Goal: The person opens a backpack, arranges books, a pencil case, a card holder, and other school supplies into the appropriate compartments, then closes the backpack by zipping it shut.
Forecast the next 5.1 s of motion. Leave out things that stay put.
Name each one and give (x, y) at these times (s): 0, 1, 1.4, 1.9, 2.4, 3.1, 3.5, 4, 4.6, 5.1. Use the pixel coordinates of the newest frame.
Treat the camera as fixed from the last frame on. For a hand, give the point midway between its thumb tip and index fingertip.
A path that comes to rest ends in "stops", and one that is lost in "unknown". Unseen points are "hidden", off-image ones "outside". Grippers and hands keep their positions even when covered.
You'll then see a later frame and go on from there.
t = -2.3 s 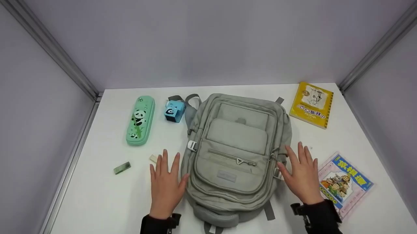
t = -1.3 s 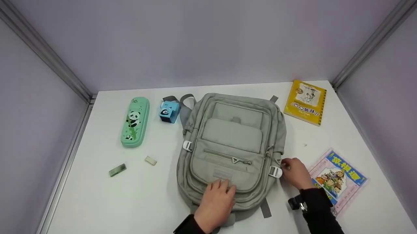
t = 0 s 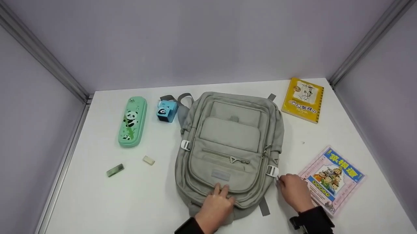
left hand: (230, 200) (233, 200) (234, 205) (240, 221) (253, 229) (248, 230) (231, 220) (190, 204) (176, 183) (176, 181)
right hand: (278, 182) (234, 220) (237, 223) (251, 214) (256, 198) (253, 193) (256, 189) (263, 186) (264, 186) (250, 193)

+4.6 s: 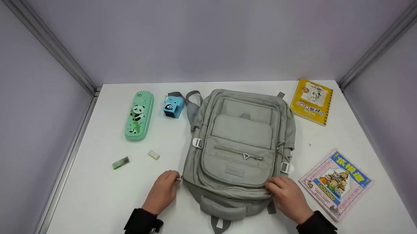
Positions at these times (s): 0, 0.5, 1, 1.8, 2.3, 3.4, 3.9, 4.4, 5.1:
grey backpack: (240, 153) (240, 153) (241, 154) (243, 158) stops
left hand: (181, 178) (181, 176) (186, 185) (186, 162) (186, 140) (186, 165) (195, 189) (193, 193) (196, 192)
right hand: (269, 186) (254, 192) (217, 201) (229, 208) (228, 209) (259, 207) (270, 197) (277, 170) (286, 151)

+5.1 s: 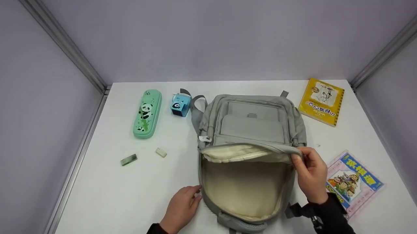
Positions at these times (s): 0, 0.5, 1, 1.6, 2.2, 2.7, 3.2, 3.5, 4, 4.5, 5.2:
pink illustrated book: (346, 185) (346, 185) (346, 185) (346, 185) (346, 185) (346, 185) (349, 184) (349, 184) hidden hidden (252, 170)
left hand: (202, 190) (213, 190) (208, 170) (216, 161) (218, 153) (219, 151) (220, 150) (219, 146) (221, 133) stops
right hand: (294, 152) (293, 152) (291, 156) (291, 168) (323, 168) (363, 193) (358, 191) (357, 190) unknown

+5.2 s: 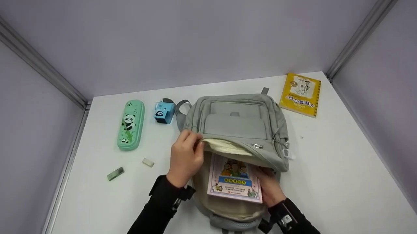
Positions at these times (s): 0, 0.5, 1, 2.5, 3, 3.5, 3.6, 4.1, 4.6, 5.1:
grey backpack: (236, 161) (236, 160) (236, 161) (237, 152) stops
pink illustrated book: (235, 171) (235, 168) (236, 165) (238, 157) stops
yellow book: (300, 95) (300, 95) (300, 95) (300, 93) (301, 97) (309, 129) (310, 135) (312, 140) stops
left hand: (202, 138) (202, 139) (202, 141) (201, 146) stops
right hand: (250, 160) (252, 160) (254, 157) (305, 113) (301, 122) (312, 157) (314, 163) (325, 153) (324, 155) (326, 152)

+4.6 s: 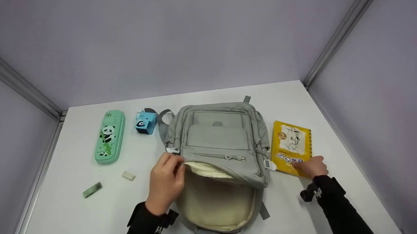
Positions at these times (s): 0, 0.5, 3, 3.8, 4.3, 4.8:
yellow book: (291, 149) (293, 148) (261, 214) (222, 176) (218, 170) (217, 172)
left hand: (184, 161) (183, 162) (184, 146) (184, 148) (184, 153) (184, 156)
right hand: (303, 161) (305, 159) (281, 208) (239, 168) (238, 152) (231, 168)

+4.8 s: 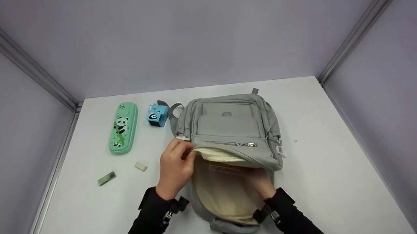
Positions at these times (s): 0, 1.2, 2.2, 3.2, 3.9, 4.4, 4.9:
left hand: (196, 148) (197, 198) (178, 158) (175, 186) (203, 220) (212, 221) (212, 219)
right hand: (242, 162) (275, 164) (243, 197) (245, 199) (244, 197) (247, 195) (244, 201)

